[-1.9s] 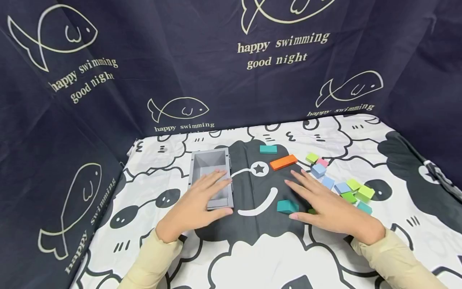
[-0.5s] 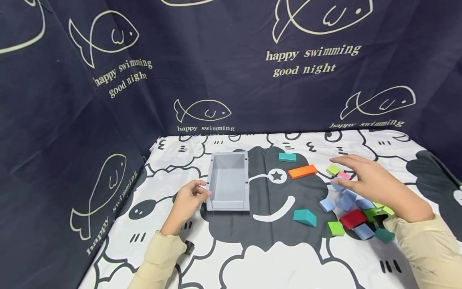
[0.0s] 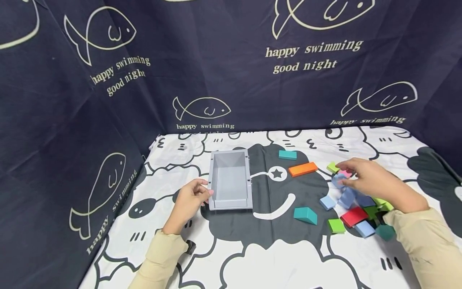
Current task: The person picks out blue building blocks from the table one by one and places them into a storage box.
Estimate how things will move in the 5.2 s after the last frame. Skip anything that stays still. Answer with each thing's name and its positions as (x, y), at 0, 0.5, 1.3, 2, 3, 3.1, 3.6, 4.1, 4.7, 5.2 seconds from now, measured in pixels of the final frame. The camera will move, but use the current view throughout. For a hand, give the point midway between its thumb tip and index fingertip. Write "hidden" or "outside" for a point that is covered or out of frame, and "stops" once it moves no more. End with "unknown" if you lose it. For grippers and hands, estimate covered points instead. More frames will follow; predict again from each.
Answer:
light blue cube block: (338, 181) (339, 181) (340, 182) (339, 180) (313, 165) (308, 164) (281, 161) (256, 161) (237, 166) (223, 173)
right hand: (342, 176) (341, 183) (343, 183) (343, 181) (318, 166) (313, 165) (287, 162) (259, 162) (238, 166) (228, 174)

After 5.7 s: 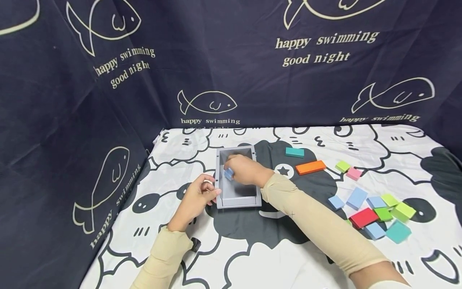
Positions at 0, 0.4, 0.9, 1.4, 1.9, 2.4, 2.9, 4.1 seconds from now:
right hand: (234, 173) (234, 174) (234, 175) (233, 174) (237, 174) (259, 172) (295, 170) (356, 196)

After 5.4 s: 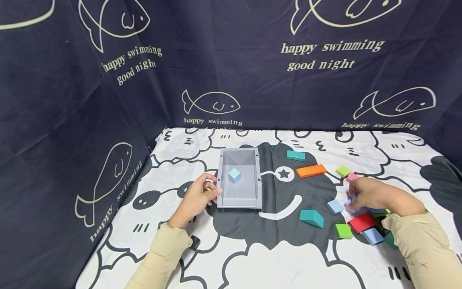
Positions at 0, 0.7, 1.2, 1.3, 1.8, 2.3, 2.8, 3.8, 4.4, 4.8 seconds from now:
light blue rectangular block: (352, 201) (347, 195) (333, 185) (330, 183) (307, 169) (273, 163) (246, 175) (236, 190) stops
right hand: (354, 204) (350, 196) (335, 187) (332, 185) (308, 171) (275, 166) (249, 177) (243, 192) (247, 191) (246, 193)

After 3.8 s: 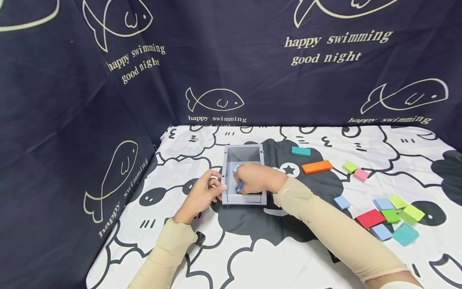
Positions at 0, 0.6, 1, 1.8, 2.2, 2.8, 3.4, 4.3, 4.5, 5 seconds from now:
right hand: (247, 189) (251, 187) (250, 190) (244, 192) (244, 189) (273, 185) (332, 179) (378, 201) (380, 203) (383, 205)

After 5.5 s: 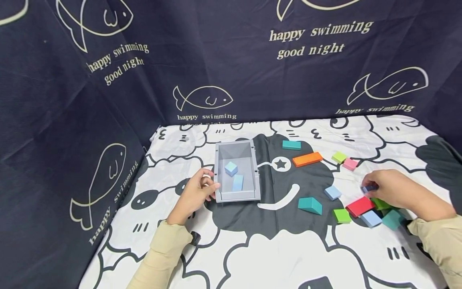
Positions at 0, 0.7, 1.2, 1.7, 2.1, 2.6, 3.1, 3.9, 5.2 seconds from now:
small light blue block: (369, 189) (366, 187) (364, 186) (362, 180) (356, 174) (344, 166) (323, 158) (272, 151) (233, 160)
right hand: (371, 193) (369, 190) (367, 189) (365, 182) (358, 176) (347, 169) (324, 160) (276, 151) (241, 165)

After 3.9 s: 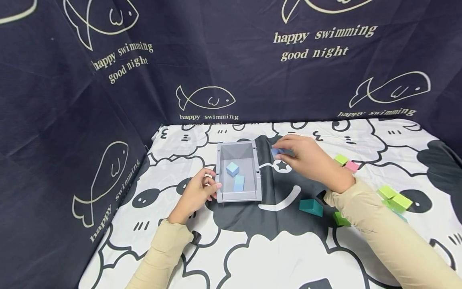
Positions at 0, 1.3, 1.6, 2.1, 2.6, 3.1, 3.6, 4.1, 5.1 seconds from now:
small light blue block: (276, 152) (237, 160) (238, 168) hidden hidden hidden hidden hidden hidden
right hand: (278, 152) (243, 166) (242, 167) (243, 170) stops

